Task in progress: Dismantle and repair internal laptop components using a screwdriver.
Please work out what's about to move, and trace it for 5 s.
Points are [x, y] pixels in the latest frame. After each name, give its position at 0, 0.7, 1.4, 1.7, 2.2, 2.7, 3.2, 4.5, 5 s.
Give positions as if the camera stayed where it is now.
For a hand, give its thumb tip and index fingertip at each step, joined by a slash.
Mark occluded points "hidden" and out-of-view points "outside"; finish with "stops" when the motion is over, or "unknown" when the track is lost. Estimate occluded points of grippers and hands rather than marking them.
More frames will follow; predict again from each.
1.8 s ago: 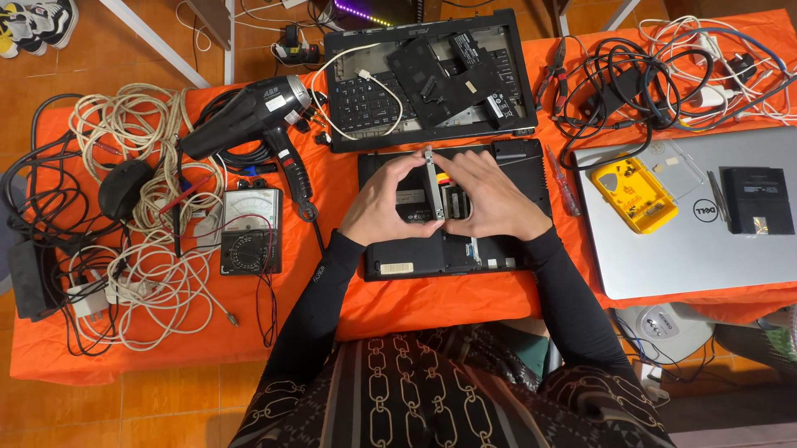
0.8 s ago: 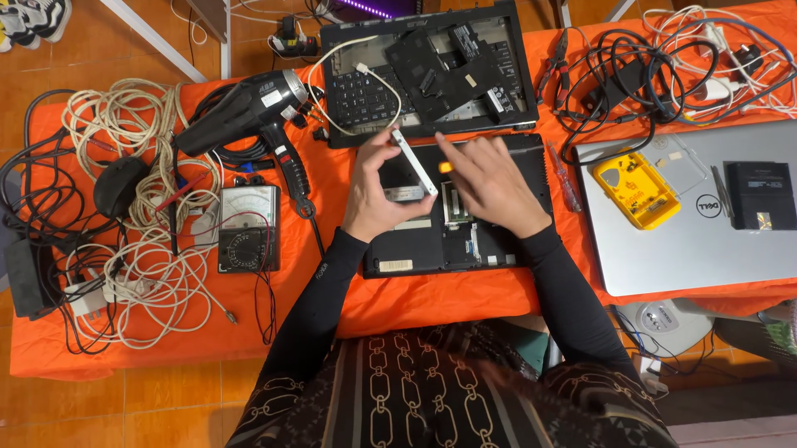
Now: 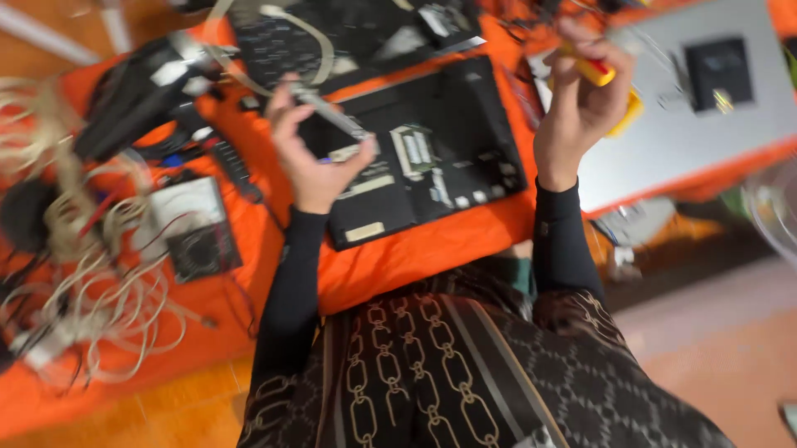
hard drive in silver metal caddy: [329, 113] [347, 117] [368, 117] [372, 119] stops
yellow and red handled screwdriver: [573, 57] [706, 155] [671, 158] [677, 169] [691, 152] [686, 149] [683, 149] [694, 151] [685, 147]
left hand: [368, 137]/[306, 109] [385, 143]/[326, 110] [396, 145]/[345, 107] [400, 147]/[351, 109] [404, 136]/[354, 102] stops
right hand: [559, 60]/[575, 49] [741, 171]/[732, 167] [689, 172]/[686, 169] [694, 173]/[686, 174] [709, 163]/[707, 160] [703, 159]/[700, 157] [696, 161]/[695, 158] [709, 159]/[704, 157] [701, 162]/[700, 158]

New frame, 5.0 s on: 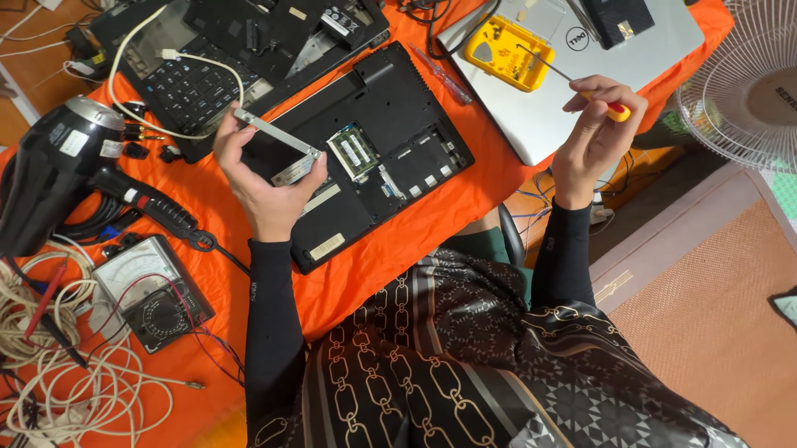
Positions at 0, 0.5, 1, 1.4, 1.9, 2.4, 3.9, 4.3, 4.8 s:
hard drive in silver metal caddy: [276, 134] [303, 139] [292, 139] [256, 133] [246, 133] [245, 133] [245, 121] stops
yellow and red handled screwdriver: [583, 91] [507, 138] [437, 176] [438, 88] [387, 7] outside outside [305, 2] [306, 12]
left hand: [319, 151]/[249, 130] [334, 157]/[266, 119] [330, 156]/[252, 119] [295, 141]/[211, 121] [287, 144]/[196, 122] [285, 144]/[195, 124] [287, 136]/[200, 114] stops
right hand: [599, 102]/[599, 98] [513, 160]/[524, 145] [444, 194]/[456, 177] [455, 74]/[460, 79] outside outside [287, 8]/outside [288, 2]/outside [286, 2]/outside

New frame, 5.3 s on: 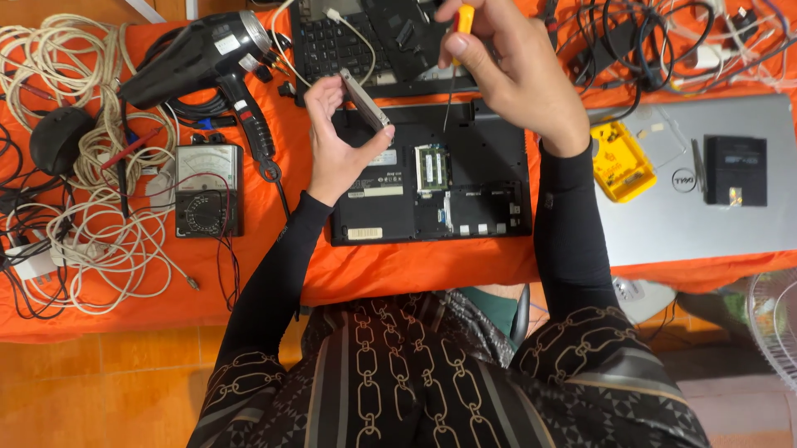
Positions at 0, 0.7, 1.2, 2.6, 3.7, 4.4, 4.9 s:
hard drive in silver metal caddy: [365, 102] [363, 105] [363, 105] [373, 115] [383, 120] stops
yellow and red handled screwdriver: [457, 56] [431, 85] [430, 87] [471, 65] [476, 38] [478, 37] [479, 33]
left hand: [389, 129]/[336, 80] [387, 131]/[335, 82] [387, 131]/[335, 83] [395, 142]/[350, 91] [402, 152]/[357, 93] stops
right hand: [451, 35]/[449, 23] [423, 76]/[416, 65] [417, 77]/[414, 65] [503, 43]/[494, 59] [495, 5]/outside [496, 3]/outside [498, 3]/outside

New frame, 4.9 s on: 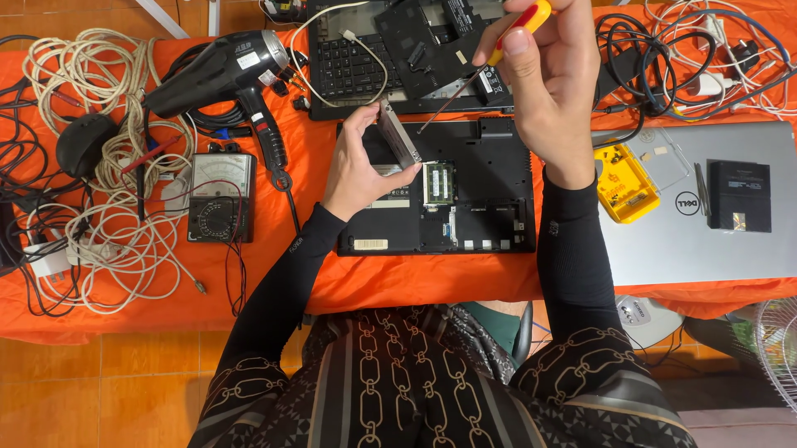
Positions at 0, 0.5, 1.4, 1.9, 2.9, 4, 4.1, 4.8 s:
yellow and red handled screwdriver: [493, 59] [491, 60] [488, 61] [485, 62] [470, 74] [466, 77] [464, 79] [444, 93]
right hand: [512, 32]/[516, 18] [509, 34]/[511, 14] [507, 35]/[510, 17] [503, 39]/[506, 23] [484, 48]/[482, 35] [478, 54]/[477, 40] [474, 55]/[477, 42] [448, 79]/[440, 54]

